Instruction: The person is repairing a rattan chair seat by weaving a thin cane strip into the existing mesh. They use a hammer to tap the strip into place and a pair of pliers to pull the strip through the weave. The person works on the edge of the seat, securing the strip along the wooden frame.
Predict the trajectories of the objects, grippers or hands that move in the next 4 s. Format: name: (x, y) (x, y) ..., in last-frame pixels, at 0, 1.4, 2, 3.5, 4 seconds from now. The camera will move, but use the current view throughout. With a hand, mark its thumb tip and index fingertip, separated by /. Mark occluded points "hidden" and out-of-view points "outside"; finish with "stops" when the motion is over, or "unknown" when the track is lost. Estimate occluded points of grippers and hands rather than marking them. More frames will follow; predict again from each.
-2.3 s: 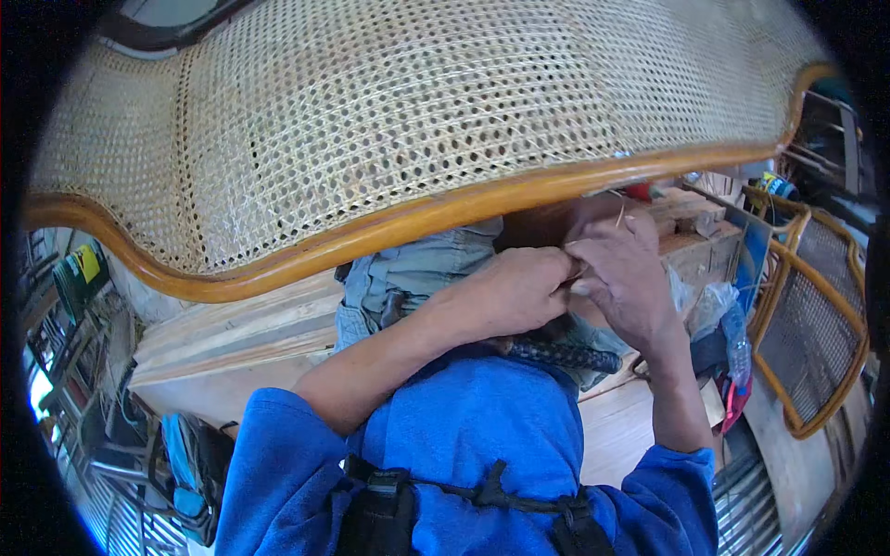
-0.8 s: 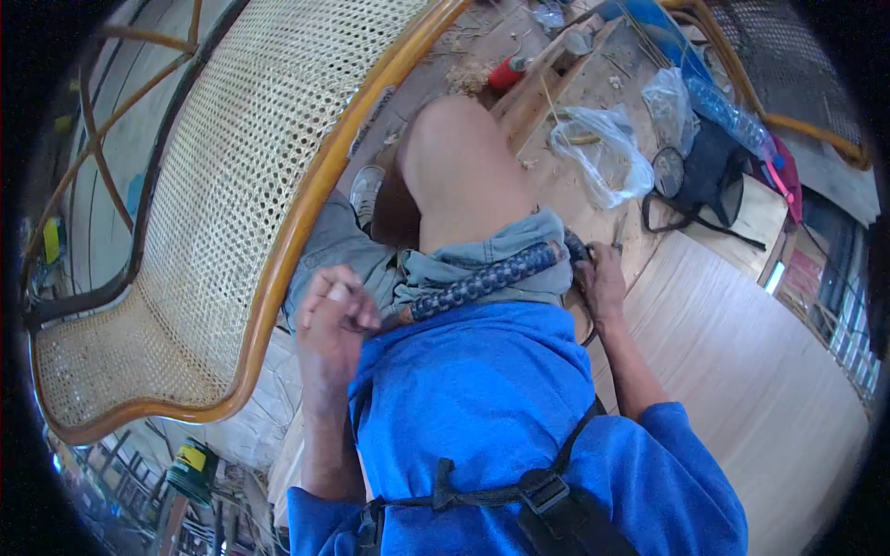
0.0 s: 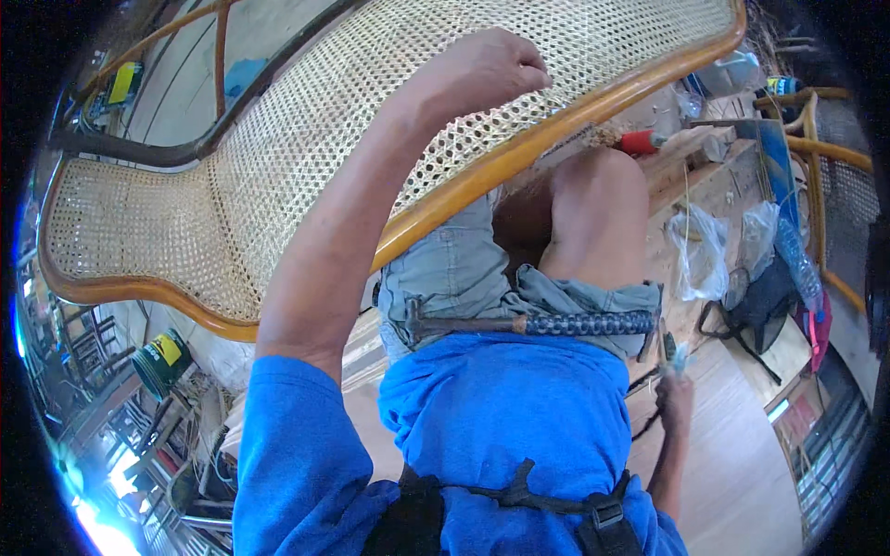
cutting pliers with black loop handle: (662, 378) (604, 221) (687, 371) hidden (636, 374)
thin cane strip: hidden (559, 150) hidden (541, 226) (523, 139)
left hand: (549, 82)/(534, 78) (560, 125)/(542, 117) (488, 74)/(476, 89) (530, 237)/(514, 239) (492, 157)/(475, 167)
right hand: (667, 366)/(660, 374) (541, 156)/(576, 211) (692, 318)/(682, 335) (562, 221)/(564, 213) (556, 125)/(556, 123)

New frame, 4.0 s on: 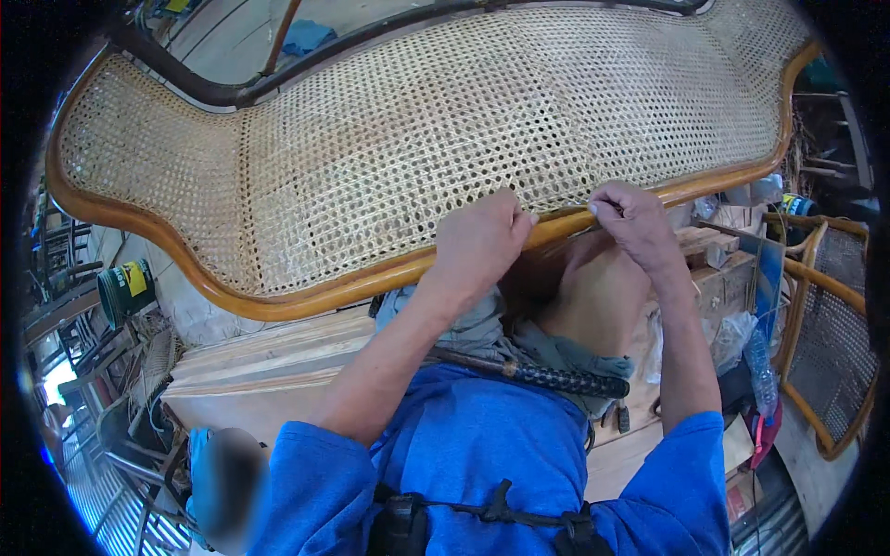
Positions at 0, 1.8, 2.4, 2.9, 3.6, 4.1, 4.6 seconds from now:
thin cane strip: (563, 211) (562, 279) (505, 294) (497, 279) (507, 288) (560, 286) (567, 276)
left hand: (532, 219)/(511, 221) (494, 324)/(487, 329) (398, 340)/(385, 348) (304, 336)/(300, 341) (220, 383)/(218, 389) (230, 322)/(228, 315) (498, 338)/(484, 335)
right hand: (597, 208)/(596, 205) (536, 327)/(537, 317) (583, 265)/(582, 261) (659, 233)/(660, 230) (712, 226)/(710, 224) (652, 245)/(654, 240) (554, 277)/(555, 274)

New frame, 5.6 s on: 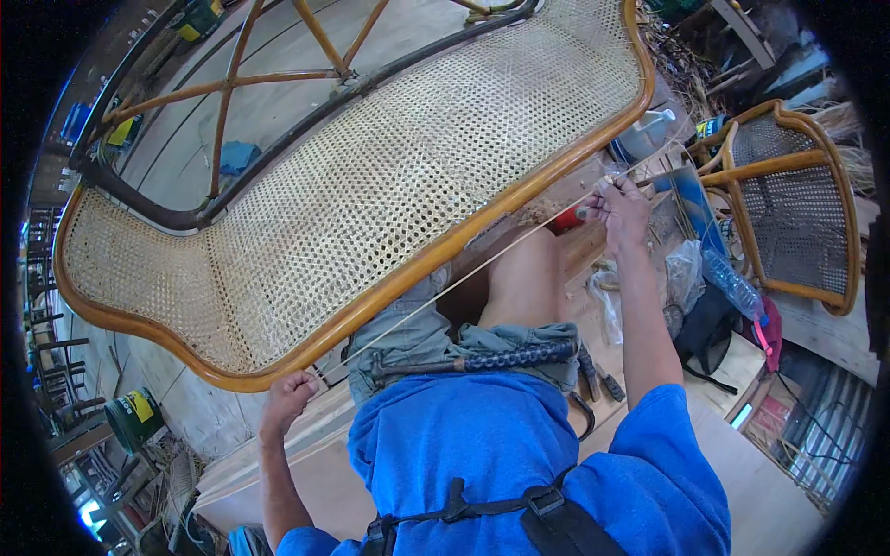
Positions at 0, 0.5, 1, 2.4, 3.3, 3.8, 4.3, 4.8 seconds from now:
thin cane strip: (473, 272) (484, 271) (489, 279) (483, 298) (477, 283) (481, 277) (475, 278) (463, 255)
left hand: (314, 386)/(314, 392) (286, 403)/(286, 409) (420, 349)/(425, 354) (471, 309)/(458, 310) (455, 296)/(442, 299) (451, 293)/(441, 296) (454, 291)/(443, 296) (449, 267)/(439, 274)
right hand: (602, 182)/(602, 181) (643, 164)/(641, 162) (637, 188)/(637, 189) (507, 299)/(500, 291) (469, 291)/(463, 286) (486, 278)/(484, 273) (482, 280)/(475, 275) (475, 251)/(473, 243)

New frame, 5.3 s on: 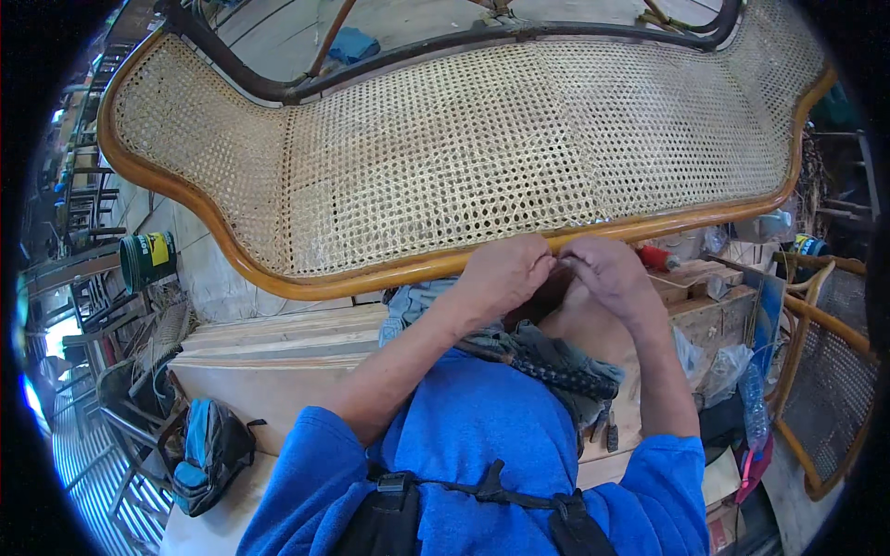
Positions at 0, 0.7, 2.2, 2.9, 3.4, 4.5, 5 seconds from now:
thin cane strip: (559, 257) (567, 230) (677, 232) (711, 356) (650, 325) (664, 359) (660, 363)
dark-handled knife: (598, 424) (598, 424) (598, 424) (598, 424) (612, 412) (661, 411) (594, 382)
left hand: (550, 263)/(536, 262) (532, 241)/(519, 241) (603, 330)/(618, 322) (700, 352)/(712, 348) (623, 374)/(628, 368) (599, 382)/(596, 379) (577, 363)/(575, 365)
right hand: (568, 264)/(568, 256) (594, 225)/(594, 226) (687, 238)/(687, 237) (682, 380)/(686, 371) (599, 413)/(619, 404) (649, 392)/(652, 378) (576, 392)/(587, 370)

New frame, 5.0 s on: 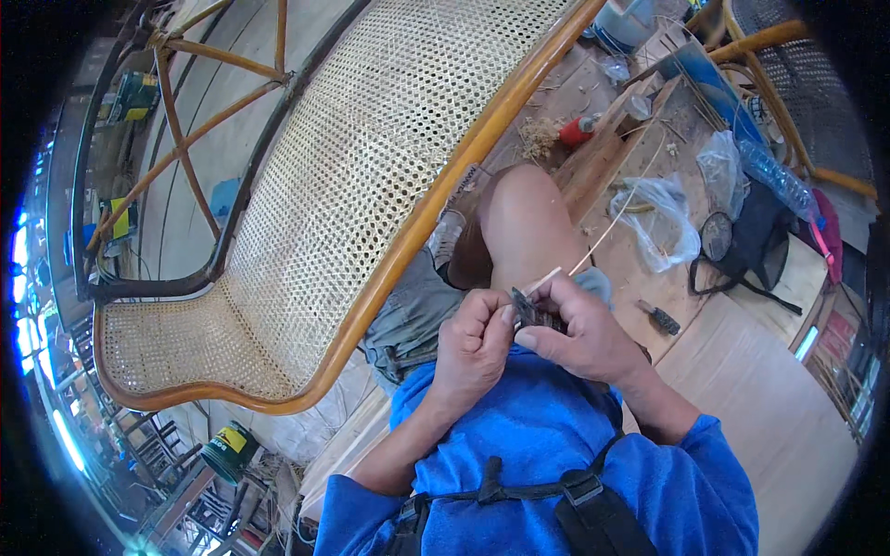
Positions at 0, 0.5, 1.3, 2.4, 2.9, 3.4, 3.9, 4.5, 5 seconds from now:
thin cane strip: (601, 239) (568, 275) (514, 243) (541, 153) (535, 122) (512, 98) (504, 91) (502, 93) (498, 100)
dark-handled knife: (535, 314) (691, 266) (641, 334) stops
left hand: (509, 307)/(510, 310) (496, 327)/(498, 332) (508, 268)/(496, 246) (420, 257)/(412, 253) (438, 242)/(422, 215) (437, 245)/(423, 214) stops
right hand: (520, 337)/(525, 306) (688, 220)/(679, 212) (534, 237)/(527, 228) (449, 180)/(447, 177) (442, 181)/(446, 177) (439, 179)/(438, 176) (431, 181)/(439, 177) (435, 186)/(430, 180) (436, 186)/(428, 183)

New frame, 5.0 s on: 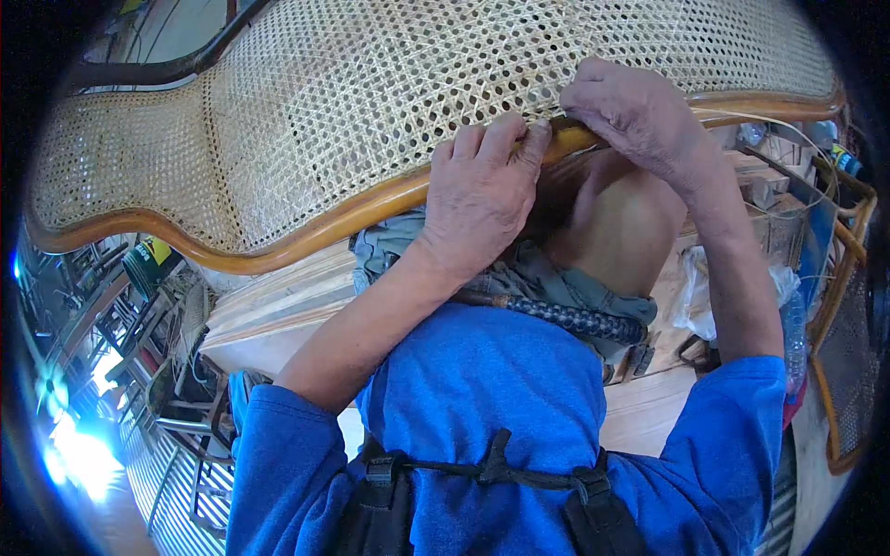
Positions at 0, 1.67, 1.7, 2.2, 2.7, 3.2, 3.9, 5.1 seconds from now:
hammer with wrapped handle: (515, 304) (622, 287) (636, 281) (633, 235) (631, 232) (629, 230) (654, 248) (501, 304)
cutting pliers with black loop handle: (697, 353) hidden hidden hidden hidden hidden hidden (616, 352)
thin cane strip: (730, 114) (616, 135) (625, 135) (608, 107) (616, 103) (609, 104) (598, 108) hidden
left hand: (524, 177)/(541, 129) (536, 116)/(510, 107) (537, 116)/(511, 107) (530, 114)/(518, 99) (533, 116)/(517, 107) (521, 121)/(514, 105) (525, 125)/(510, 106) (521, 109)/(513, 97)
right hand: (581, 111)/(575, 100) (606, 332)/(619, 312) (625, 320)/(637, 304) (622, 253)/(639, 248) (616, 242)/(631, 239) (608, 245)/(626, 238) (618, 264)/(636, 249) (627, 343)/(636, 338)

